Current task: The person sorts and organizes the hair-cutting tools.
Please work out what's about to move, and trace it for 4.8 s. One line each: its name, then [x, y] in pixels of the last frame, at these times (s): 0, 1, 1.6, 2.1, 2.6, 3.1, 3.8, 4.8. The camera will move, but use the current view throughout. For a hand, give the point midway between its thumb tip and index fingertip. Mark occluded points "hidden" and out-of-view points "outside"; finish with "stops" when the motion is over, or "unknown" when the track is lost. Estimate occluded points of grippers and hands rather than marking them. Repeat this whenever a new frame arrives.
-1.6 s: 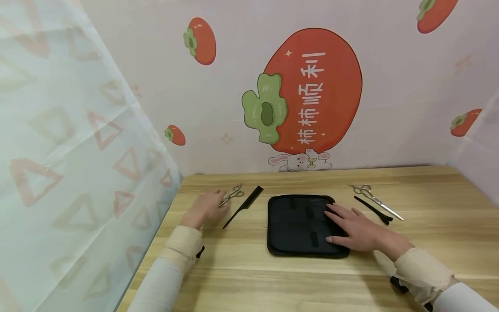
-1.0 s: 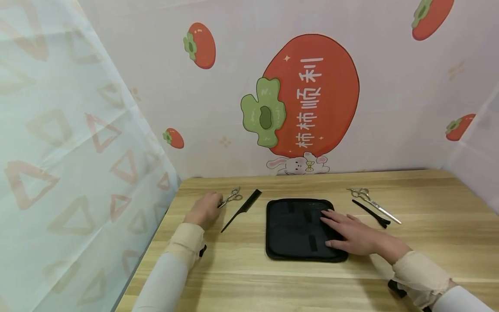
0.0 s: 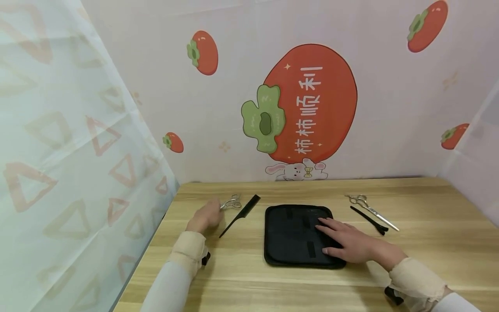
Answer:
silver thinning scissors: [227, 205] [268, 204] [287, 213] [293, 218] [297, 221] [312, 215] [320, 213] [313, 207]
left hand: [216, 213] [253, 208] [273, 215] [281, 220] [288, 222] [272, 222] [272, 225] [273, 230]
right hand: [316, 239] [315, 239] [305, 215] [303, 219] [308, 226] [325, 221] [335, 219] [324, 213]

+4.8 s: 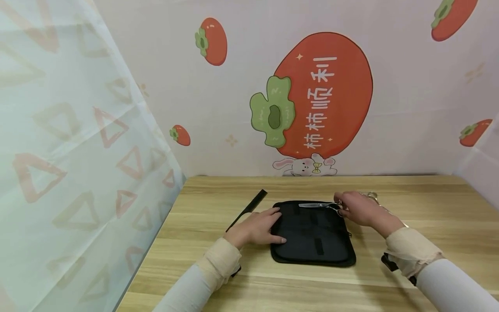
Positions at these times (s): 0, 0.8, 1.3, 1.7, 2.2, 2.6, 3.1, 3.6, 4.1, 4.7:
silver thinning scissors: [324, 205] [324, 209] [319, 208] [317, 209] [310, 208] [309, 207] [308, 208] [304, 209] stops
right hand: [333, 210] [335, 218] [326, 212] [325, 214] [321, 215] [320, 214] [322, 211] [316, 212] stops

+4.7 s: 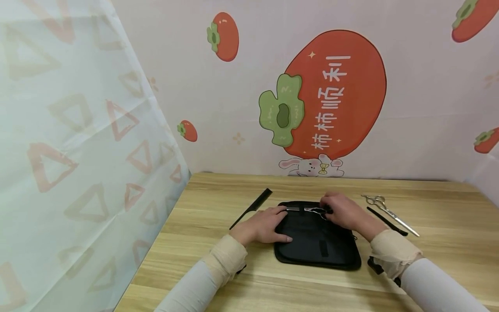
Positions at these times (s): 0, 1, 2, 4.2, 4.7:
silver hair-cutting scissors: [388, 211] [388, 211] [378, 204] hidden [373, 212]
right hand: [320, 213] [320, 216] [367, 209] unknown

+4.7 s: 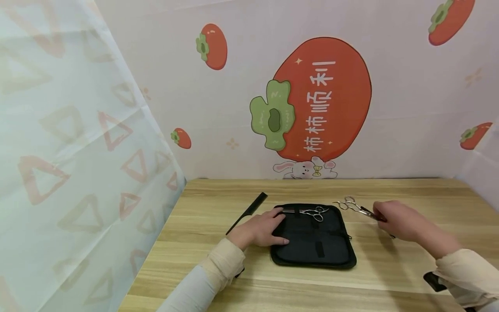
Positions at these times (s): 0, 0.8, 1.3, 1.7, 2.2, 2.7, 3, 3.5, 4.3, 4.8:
silver hair-cutting scissors: [363, 211] [319, 226] [310, 227] [307, 228] [305, 230] [301, 228] [294, 225] [289, 223] [293, 222] [297, 221]
left hand: [284, 229] [295, 224] [297, 226] [297, 231] [299, 234] [293, 233] [287, 230] [280, 228] [287, 225] [292, 223]
right hand: [375, 223] [334, 233] [319, 234] [315, 234] [312, 235] [317, 233] [328, 228] stops

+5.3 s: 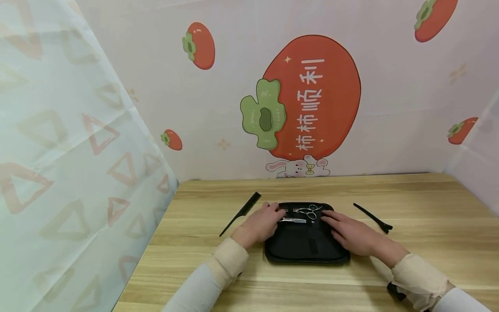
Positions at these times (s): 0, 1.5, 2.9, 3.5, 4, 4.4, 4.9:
silver hair-cutting scissors: [287, 220] [291, 220] [299, 222] stops
left hand: [279, 219] [277, 219] [287, 224] [286, 227] [282, 227] [284, 226] [281, 223]

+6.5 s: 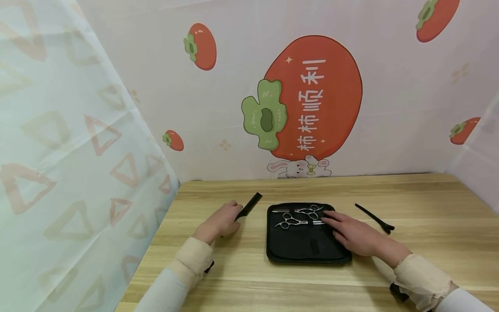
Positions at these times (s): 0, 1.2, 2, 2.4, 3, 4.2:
black tail comb: [246, 209] [247, 209] [254, 208] [266, 208] [292, 216] [309, 222]
left hand: [238, 217] [230, 219] [239, 215] [249, 216] [275, 220] [296, 226]

